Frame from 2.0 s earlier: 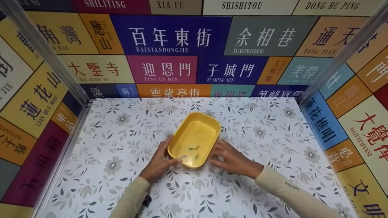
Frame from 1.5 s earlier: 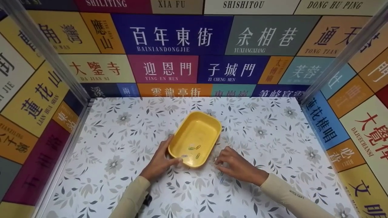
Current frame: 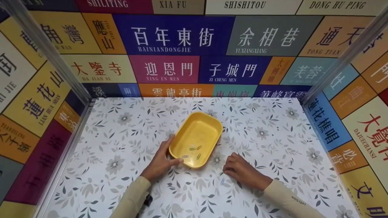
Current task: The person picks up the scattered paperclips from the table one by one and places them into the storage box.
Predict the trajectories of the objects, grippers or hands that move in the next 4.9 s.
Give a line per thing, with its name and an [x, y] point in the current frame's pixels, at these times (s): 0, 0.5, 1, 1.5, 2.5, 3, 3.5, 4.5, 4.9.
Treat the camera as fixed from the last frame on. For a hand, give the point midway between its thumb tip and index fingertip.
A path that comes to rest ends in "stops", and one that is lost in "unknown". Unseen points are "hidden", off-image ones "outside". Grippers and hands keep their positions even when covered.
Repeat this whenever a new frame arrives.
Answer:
green paperclip: [222, 173] [222, 173] [220, 172] [218, 173] [214, 168] [212, 167] [212, 163] [207, 159] [206, 158]
right hand: [227, 170] [227, 169] [226, 170] [223, 170] [220, 165] [218, 164] [218, 159] [213, 156] [212, 155]

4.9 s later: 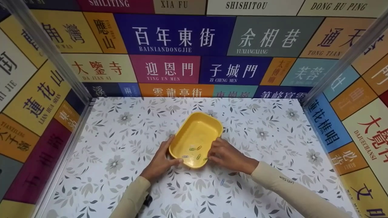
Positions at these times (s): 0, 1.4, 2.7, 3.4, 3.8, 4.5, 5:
green paperclip: [206, 159] [204, 152] [202, 145] hidden hidden [203, 145] [203, 145]
right hand: [212, 156] [209, 149] [206, 142] [207, 141] [206, 141] [207, 143] [208, 148]

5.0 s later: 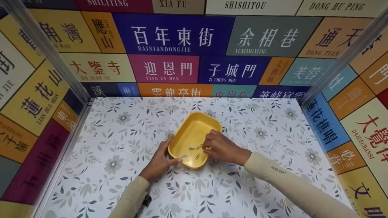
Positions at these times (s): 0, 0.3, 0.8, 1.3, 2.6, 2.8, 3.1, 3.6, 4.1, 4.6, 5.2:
right hand: [207, 148] [209, 151] [214, 153] [221, 153] [230, 161] stops

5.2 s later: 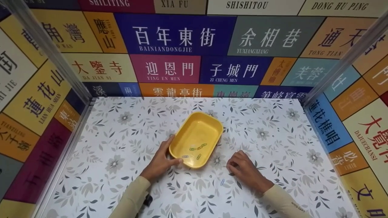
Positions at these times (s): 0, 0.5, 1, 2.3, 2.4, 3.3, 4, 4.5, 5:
white paperclip: [226, 167] [222, 165] [220, 161] [212, 155] [210, 155] [206, 150] [203, 147] [201, 146] [201, 145]
right hand: [231, 164] [228, 162] [227, 159] [217, 153] [216, 152] [212, 149] [210, 146] [208, 143] [206, 141]

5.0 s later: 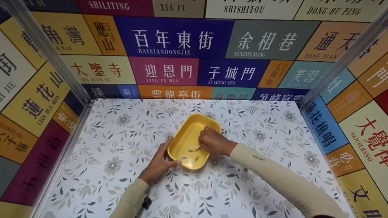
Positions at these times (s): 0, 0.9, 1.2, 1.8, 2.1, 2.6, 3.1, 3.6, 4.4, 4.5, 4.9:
right hand: [204, 142] [205, 143] [208, 145] [215, 152] [217, 153] [224, 154] [232, 153] [234, 158] [235, 163] stops

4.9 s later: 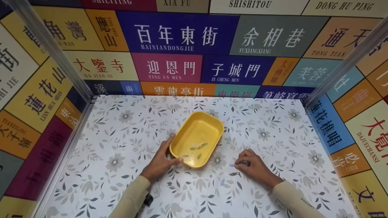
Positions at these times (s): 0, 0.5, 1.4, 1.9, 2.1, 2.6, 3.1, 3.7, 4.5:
blue paperclip: [233, 165] [233, 165] [232, 166] [229, 165] [226, 164] [219, 161] [216, 158] [214, 154] [209, 147]
right hand: [239, 163] [240, 163] [238, 160] [233, 160] [231, 159] [226, 157] [222, 155] [219, 151] [216, 144]

